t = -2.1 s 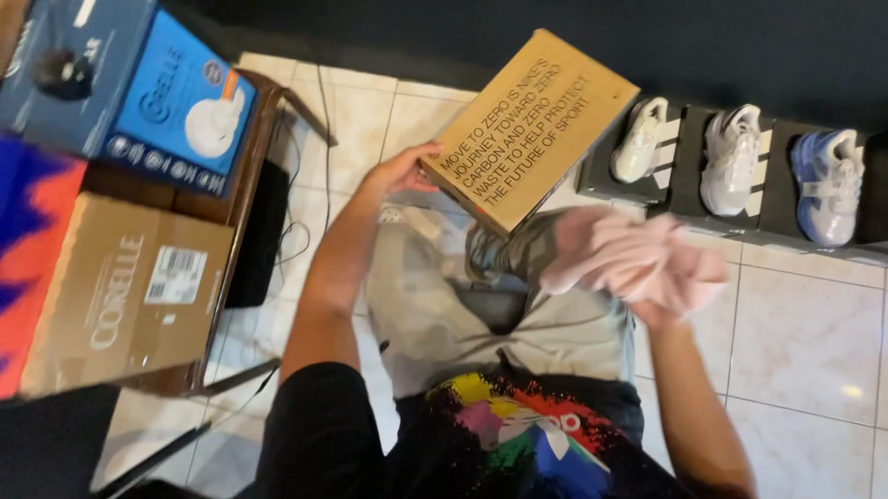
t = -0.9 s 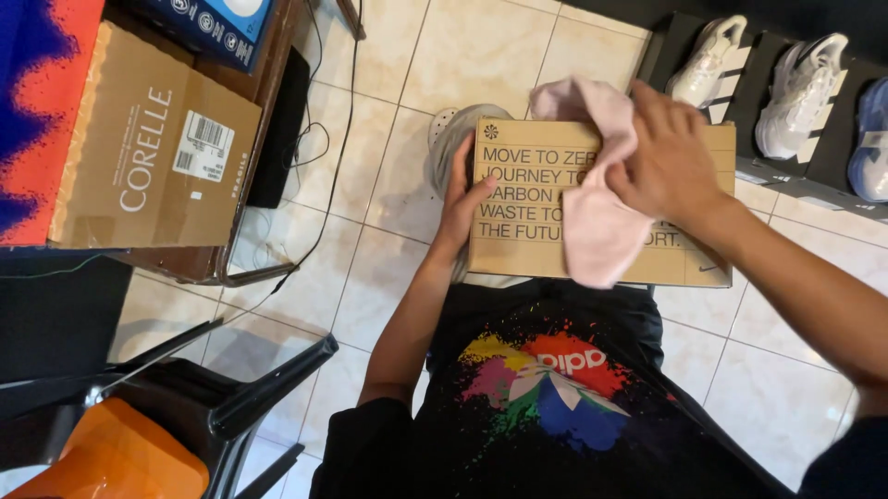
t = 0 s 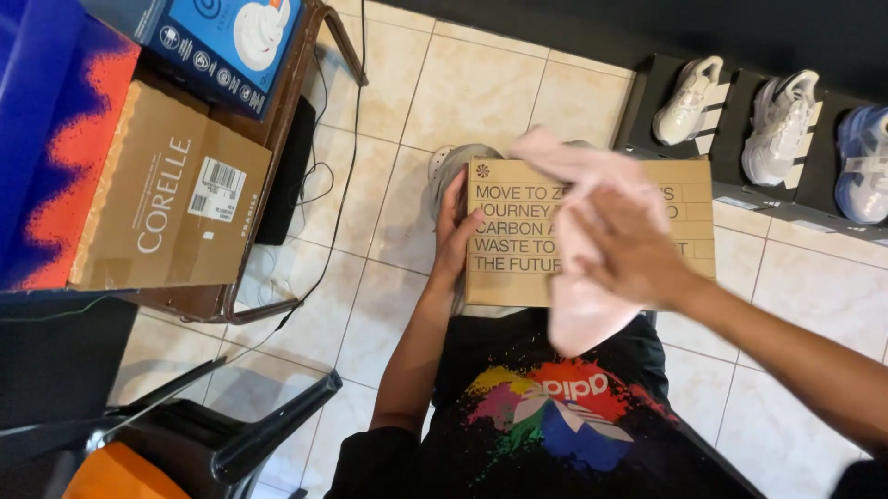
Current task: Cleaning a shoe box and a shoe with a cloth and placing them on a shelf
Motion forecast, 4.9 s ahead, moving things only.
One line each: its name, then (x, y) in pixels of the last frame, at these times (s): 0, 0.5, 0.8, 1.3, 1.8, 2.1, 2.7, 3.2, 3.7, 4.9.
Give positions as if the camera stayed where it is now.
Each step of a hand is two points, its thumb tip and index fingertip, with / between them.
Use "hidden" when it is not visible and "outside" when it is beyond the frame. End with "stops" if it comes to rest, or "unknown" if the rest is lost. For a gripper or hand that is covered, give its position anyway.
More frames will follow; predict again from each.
brown Nike shoe box: (590, 233) (588, 226) (601, 218) (600, 226) (599, 233) (601, 231) (601, 230) (593, 219) stops
pink cloth: (597, 238) (561, 241) (558, 187) (526, 218) (519, 190) (527, 211) (524, 222) (551, 187) (560, 179) (646, 181)
left hand: (482, 211)/(465, 169) (460, 185)/(466, 154) (488, 180)/(476, 137) (467, 250)/(466, 205) (467, 309)/(464, 233) (500, 309)/(464, 240) (502, 310)/(464, 242) (492, 300)/(462, 233) (495, 299)/(466, 229) (499, 282)/(479, 231)
right hand: (575, 266)/(568, 208) (536, 279)/(525, 217) (525, 211)/(534, 147) (502, 245)/(479, 179) (496, 217)/(477, 158) (506, 243)/(479, 181) (503, 286)/(475, 220) (517, 244)/(508, 182) (564, 238)/(527, 190) (623, 227)/(596, 192)

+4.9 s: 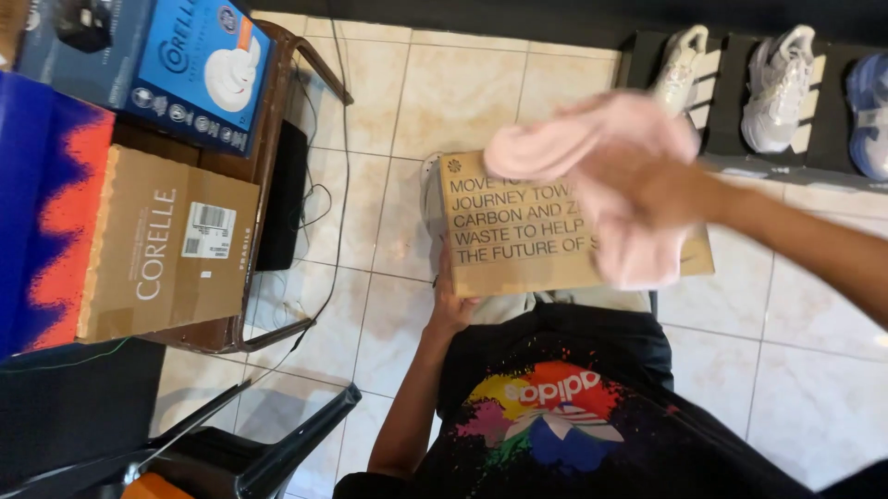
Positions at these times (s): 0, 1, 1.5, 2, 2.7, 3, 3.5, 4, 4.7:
brown Nike shoe box: (574, 216) (541, 190) (514, 186) (513, 218) (512, 242) (512, 235) (509, 233) (499, 221) (507, 221)
pink cloth: (617, 173) (627, 269) (575, 264) (586, 261) (601, 162) (604, 134) (564, 224) (545, 266) (560, 146)
left hand: (481, 290)/(458, 241) (435, 177)/(420, 155) (472, 90)/(451, 76) (483, 114)/(487, 96) (469, 141)/(490, 143) (467, 139)/(488, 143) (457, 140)/(479, 142) (442, 136)/(461, 140) (445, 138)/(463, 131)
right hand: (599, 223)/(569, 189) (661, 277)/(640, 281) (615, 254)/(595, 244) (614, 246)/(597, 237) (601, 205)/(594, 149) (598, 202)/(619, 130) (583, 226)/(602, 183) (584, 256)/(545, 199) (571, 166)/(564, 102)

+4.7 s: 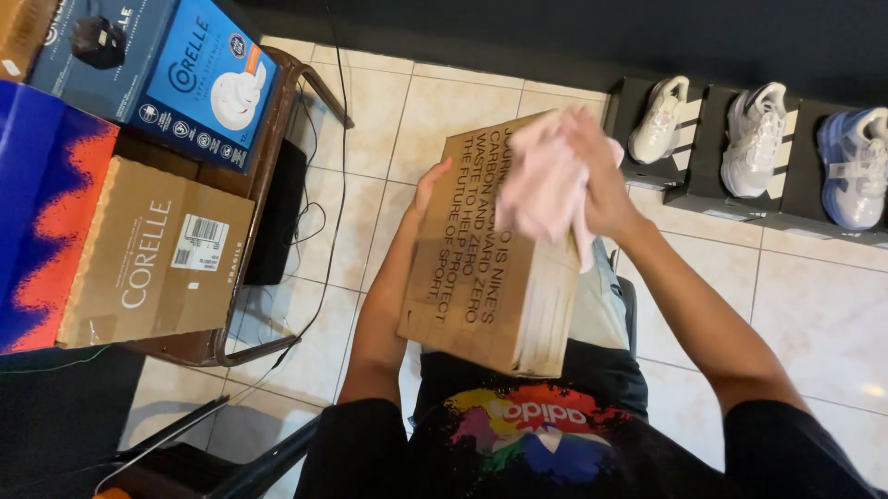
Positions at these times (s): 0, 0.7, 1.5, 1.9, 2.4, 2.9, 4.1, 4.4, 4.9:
brown Nike shoe box: (499, 245) (514, 236) (540, 257) (540, 252) (527, 227) (535, 234) (488, 228) (525, 257) (498, 251)
pink cloth: (549, 177) (547, 264) (674, 293) (660, 257) (636, 296) (628, 334) (596, 292) (650, 232) (618, 291)
left hand: (445, 164)/(461, 158) (465, 142)/(460, 134) (429, 247)/(412, 215) (428, 248)/(422, 214) (418, 247)/(410, 215) (426, 244)/(420, 214) (496, 154)/(465, 138) (545, 188)/(539, 157) (554, 192)/(556, 181)
right hand: (559, 196)/(554, 137) (595, 271)/(574, 228) (668, 319)/(662, 288) (646, 258)/(643, 245) (644, 276)/(637, 249) (589, 281)/(624, 231) (607, 273)/(578, 246) (660, 212)/(654, 185) (605, 327)/(609, 236)

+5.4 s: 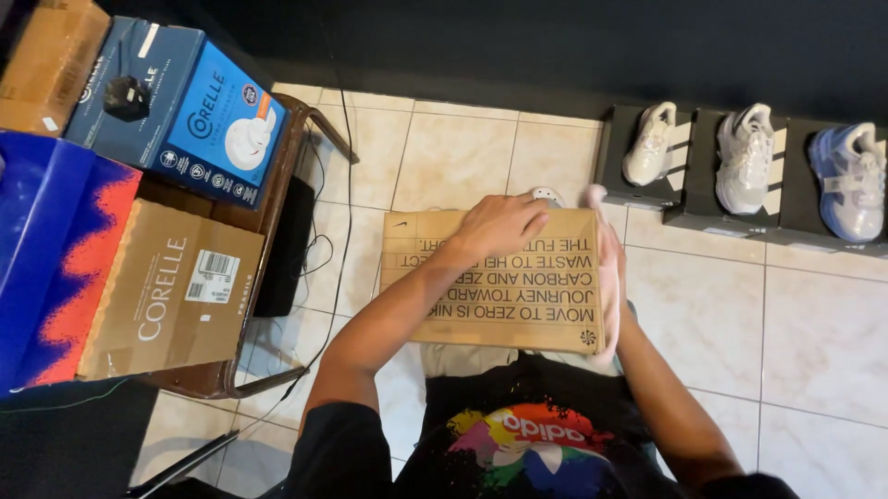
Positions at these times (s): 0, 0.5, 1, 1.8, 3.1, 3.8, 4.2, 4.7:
brown Nike shoe box: (491, 281) (496, 272) (493, 270) (489, 267) (497, 260) (435, 313) (437, 303) (436, 303)
pink cloth: (606, 274) (612, 265) (608, 261) (617, 319) (631, 281) (578, 335) (417, 387) (389, 314)
left hand: (541, 217)/(543, 211) (533, 206)/(531, 207) (531, 204)/(528, 206) (529, 203)/(527, 205) (563, 204)/(560, 201) (272, 419)/(328, 401) (319, 385)/(272, 322) (309, 373)/(275, 308)
right hand: (579, 308)/(582, 235) (587, 228)/(579, 203) (590, 205)/(569, 193) (592, 277)/(593, 255) (625, 220)/(610, 205) (550, 323)/(539, 321) (410, 407)/(358, 404) (382, 331)/(344, 315)

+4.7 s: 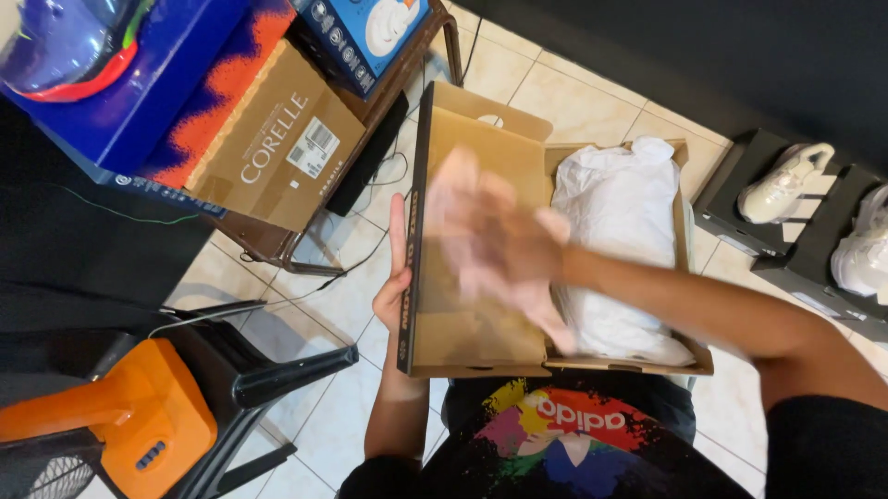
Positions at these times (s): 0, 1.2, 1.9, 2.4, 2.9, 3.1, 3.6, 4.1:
pink cloth: (488, 243) (504, 256) (492, 202) (498, 137) (475, 197) (485, 132) (482, 191) (468, 280)
left hand: (405, 267)/(388, 196) (387, 256)/(381, 207) (390, 247)/(389, 200) (382, 244)/(379, 198) (383, 246)/(382, 197) (402, 255)/(401, 195) (406, 254)/(408, 186) (401, 246)/(400, 177)
right hand: (474, 257)/(448, 227) (494, 242)/(466, 239) (478, 189)/(457, 152) (458, 125)/(460, 110) (445, 209)/(435, 177) (455, 150)/(443, 122) (457, 221)/(440, 202) (455, 350)/(439, 347)

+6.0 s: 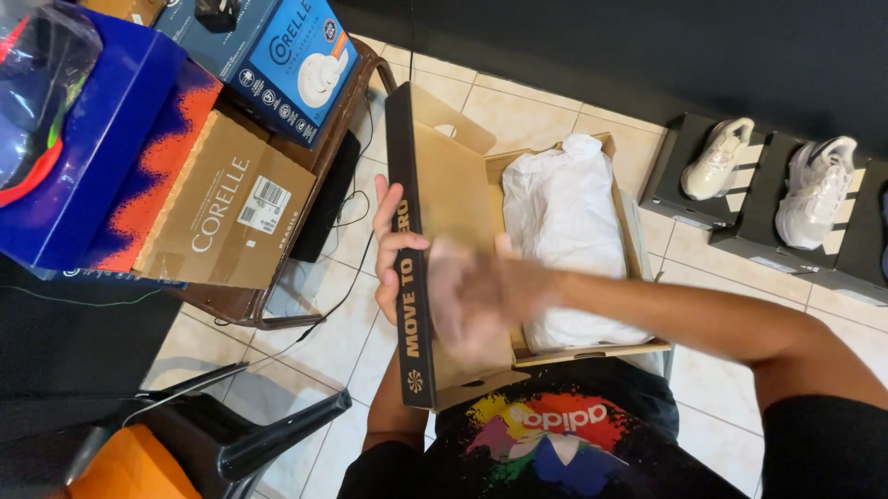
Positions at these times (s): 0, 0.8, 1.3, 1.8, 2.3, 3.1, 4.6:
brown Nike shoe box: (513, 252) (557, 240) (577, 248) (575, 251) (563, 254) (545, 257) (592, 283)
pink cloth: (469, 298) (695, 218) (843, 238) (603, 197) (619, 278) (649, 261) (832, 192)
left hand: (393, 271)/(432, 259) (559, 243)/(591, 228) (668, 247)/(667, 242) (495, 161)/(510, 153) (512, 176)/(478, 162) (436, 184)/(445, 195) (473, 299)/(478, 278)
right hand: (480, 314)/(466, 316) (723, 198)/(727, 191) (766, 246)/(763, 243) (509, 228)/(477, 213) (617, 320)/(612, 282) (658, 253)/(651, 241) (798, 144)/(773, 220)

